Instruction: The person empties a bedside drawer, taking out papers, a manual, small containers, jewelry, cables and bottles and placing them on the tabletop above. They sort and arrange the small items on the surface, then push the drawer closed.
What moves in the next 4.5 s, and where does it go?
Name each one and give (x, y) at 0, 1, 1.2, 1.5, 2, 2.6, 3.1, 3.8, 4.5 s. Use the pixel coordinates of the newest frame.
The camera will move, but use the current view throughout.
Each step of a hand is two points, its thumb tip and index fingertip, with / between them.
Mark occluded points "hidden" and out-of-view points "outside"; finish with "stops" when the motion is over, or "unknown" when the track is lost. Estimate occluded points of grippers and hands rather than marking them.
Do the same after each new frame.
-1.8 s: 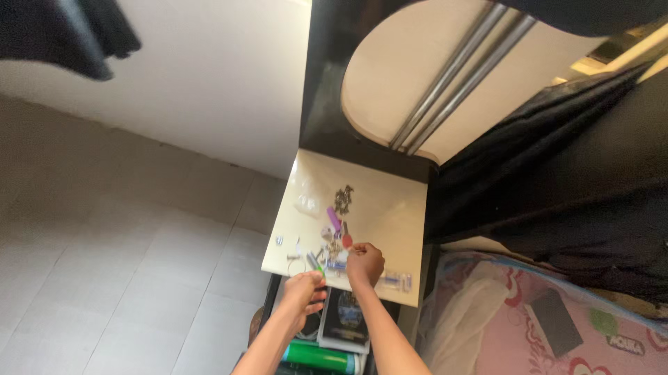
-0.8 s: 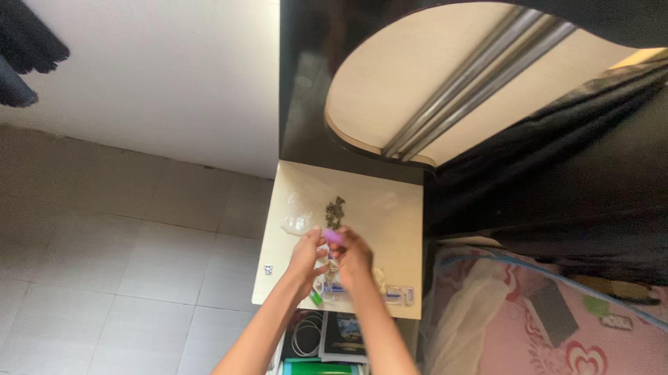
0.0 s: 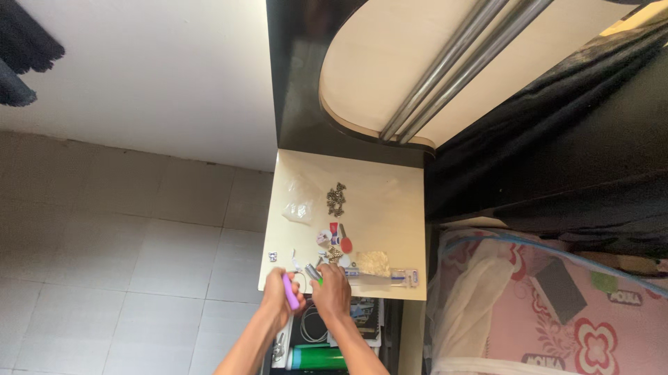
purple tube: (290, 292) (328, 344) (345, 363) (340, 342) (312, 323) (298, 322) (299, 323) (302, 320) (303, 318)
silver tube with green cap: (315, 274) (368, 332) (378, 356) (358, 364) (318, 331) (301, 337) stops
left hand: (285, 269)/(293, 276) (325, 313)/(328, 319) (346, 342)/(346, 336) (347, 336)/(345, 336) (309, 339)/(295, 331) (306, 342)/(297, 334) (309, 342)/(310, 336) (317, 346)/(318, 338) (323, 351)/(316, 340)
right hand: (313, 282)/(319, 271) (368, 301)/(355, 297) (375, 327)/(366, 316) (351, 348)/(343, 336) (310, 322)/(313, 312) (296, 320)/(303, 312) (295, 320)/(301, 310) (296, 315)/(310, 320) (303, 315)/(307, 298)

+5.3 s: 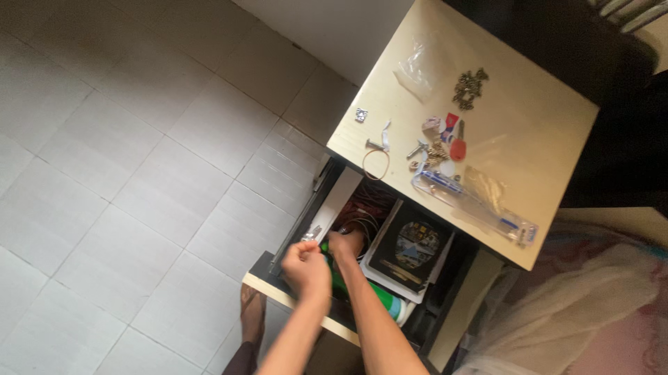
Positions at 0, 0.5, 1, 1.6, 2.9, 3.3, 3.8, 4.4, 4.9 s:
silver tube with green cap: (326, 246) (332, 243) (313, 250) (309, 255) hidden hidden hidden (297, 267) (297, 267)
red-headed key: (458, 145) (458, 145) (458, 145) (458, 145) (458, 145) (458, 145) (458, 145) (463, 135) (392, 182)
left hand: (310, 255)/(314, 245) (314, 244)/(320, 239) (346, 305)/(331, 289) (340, 315)/(326, 293) (320, 288)/(305, 265) (318, 278)/(305, 266) (368, 237)/(355, 241) (395, 205)/(391, 211) (383, 172)/(380, 182)
right hand: (328, 224)/(356, 224) (322, 230)/(329, 224) (305, 256)/(311, 245) (305, 266)/(303, 252) (311, 260)/(309, 253) (313, 260)/(307, 254) (415, 171)/(417, 173) (451, 143)/(452, 145) (388, 193)/(387, 187)

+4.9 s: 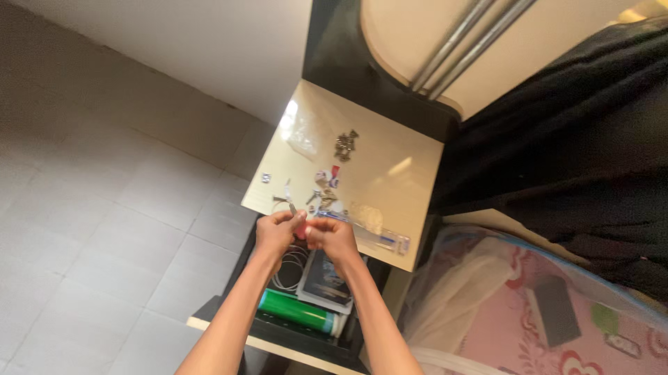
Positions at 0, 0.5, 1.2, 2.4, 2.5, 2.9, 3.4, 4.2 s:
red-headed key: (299, 224) (269, 254) (260, 252) stops
packaged blue toothbrush: (363, 231) (363, 231) (363, 231) (363, 231) (363, 231) (361, 225) (378, 221) (335, 228)
small yellowish plastic pouch: (366, 217) (366, 217) (366, 217) (375, 185) (384, 171) stops
left hand: (300, 213)/(302, 220) (270, 280)/(267, 284) (264, 275)/(279, 281) (321, 245)/(322, 245) (320, 242)/(321, 243) (315, 242)/(316, 232) (318, 232)/(315, 220) (316, 229)/(318, 231)
right hand: (308, 229)/(307, 224) (276, 261)/(277, 257) (278, 250)/(269, 260) (370, 214)/(371, 195) (363, 224)/(360, 202) (355, 243)/(353, 226) (369, 229)/(363, 216) (332, 242)/(334, 223)

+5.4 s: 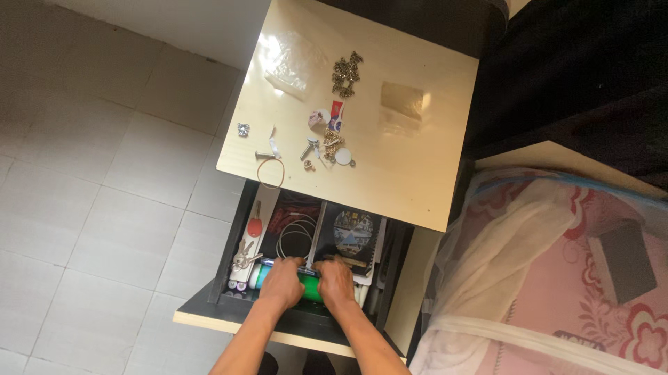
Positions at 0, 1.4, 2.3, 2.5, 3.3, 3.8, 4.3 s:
dark metal screw: (264, 156) (264, 156) (269, 162) (271, 164) (326, 178) (335, 214) (306, 255)
silver metal screw: (309, 150) (309, 150) hidden hidden (336, 173) (341, 209) (315, 253)
left hand: (297, 283)/(302, 262) (292, 194)/(291, 193) (266, 175)/(270, 171) (266, 175)/(266, 173) (327, 180)/(325, 181) (336, 210)/(336, 207) (310, 252)/(305, 243)
right hand: (324, 275)/(312, 265) (329, 180)/(324, 178) (318, 146)/(313, 134) (321, 150)/(317, 129) (325, 169)/(324, 159) (335, 204)/(336, 201) (312, 251)/(313, 246)

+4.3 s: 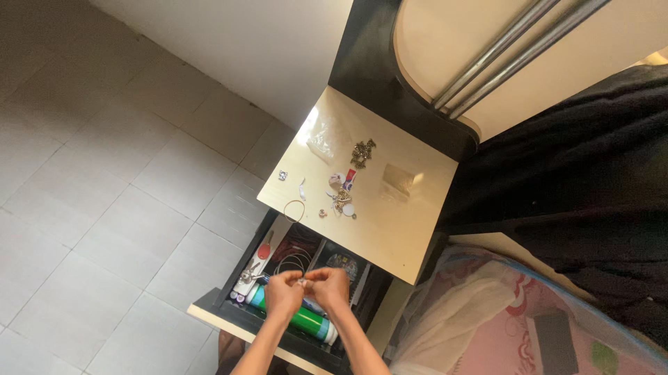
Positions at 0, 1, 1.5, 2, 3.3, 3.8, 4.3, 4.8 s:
silver metal screw: (306, 282) (291, 275) hidden hidden hidden hidden hidden hidden
chunky silver chain: (362, 153) (362, 153) (362, 153) (362, 153) (362, 155) (361, 160) (415, 145) (479, 139)
left hand: (300, 282)/(298, 273) (277, 300)/(277, 290) (272, 299)/(273, 292) (276, 302)/(279, 299) (319, 217)/(324, 218) (329, 209)/(334, 211) (373, 154)/(378, 153) (433, 155)/(436, 169)
right hand: (303, 280)/(306, 277) (290, 272)/(294, 267) (277, 267)/(277, 262) (279, 273)/(275, 264) (363, 174)/(366, 174) (369, 169)/(370, 172) (427, 162)/(428, 153) (526, 134)/(479, 125)

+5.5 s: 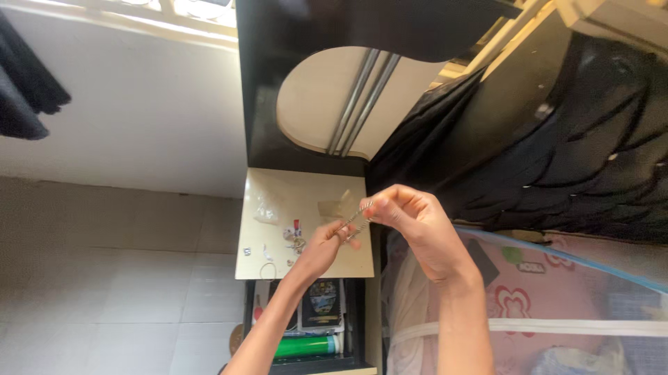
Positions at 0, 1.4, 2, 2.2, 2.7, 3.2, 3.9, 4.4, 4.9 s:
chunky silver chain: (355, 217) (340, 305) (308, 326) (287, 323) (277, 326) hidden hidden hidden hidden
thin gold chain: (299, 244) (299, 244) (299, 244) (299, 244) (299, 244) (299, 244) (304, 232) (325, 218) (348, 207)
left hand: (347, 228)/(355, 231) (350, 320)/(343, 315) (312, 350)/(310, 343) (296, 348)/(292, 341) (285, 348)/(279, 341) (298, 331)/(292, 323) (301, 280)/(299, 274) (317, 226)/(320, 205) (331, 215)/(335, 207)
right hand: (380, 200)/(371, 208) (332, 300)/(326, 300) (302, 312)/(298, 315) (283, 311)/(278, 313) (275, 306)/(271, 308) (308, 251)/(308, 251) (303, 229)/(307, 231) (326, 210)/(322, 209) (353, 195)/(346, 196)

